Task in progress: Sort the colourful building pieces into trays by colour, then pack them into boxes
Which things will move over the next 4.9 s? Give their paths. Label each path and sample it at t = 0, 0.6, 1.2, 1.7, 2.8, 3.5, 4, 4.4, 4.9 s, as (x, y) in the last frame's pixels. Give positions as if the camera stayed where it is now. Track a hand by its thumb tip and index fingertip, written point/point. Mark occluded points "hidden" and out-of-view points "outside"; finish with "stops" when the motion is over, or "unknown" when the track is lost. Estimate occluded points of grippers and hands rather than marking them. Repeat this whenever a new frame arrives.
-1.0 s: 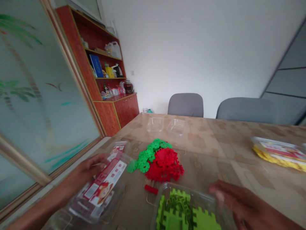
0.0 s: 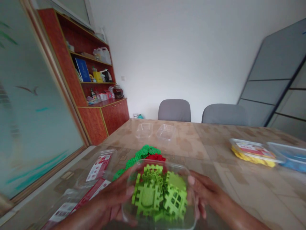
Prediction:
clear plastic tray: (159, 194) (128, 142) (139, 150) (137, 149) (145, 141) (167, 135) (177, 133) (177, 133) (182, 126)
bunch of lime green building pieces: (159, 192) (129, 145) (147, 177) (154, 189) (154, 189) (139, 181) (132, 172) (134, 171) (136, 182)
left hand: (135, 183)/(144, 162) (122, 150)/(117, 133) (133, 164)/(134, 142) (132, 164)/(131, 142) (137, 145)/(129, 137) (179, 215)/(184, 195) (168, 198)/(169, 181) (151, 212)/(159, 208) (133, 144)/(139, 137)
right hand: (186, 179)/(177, 185) (180, 169)/(176, 164) (172, 173)/(169, 164) (173, 173)/(170, 162) (166, 163)/(167, 144) unknown

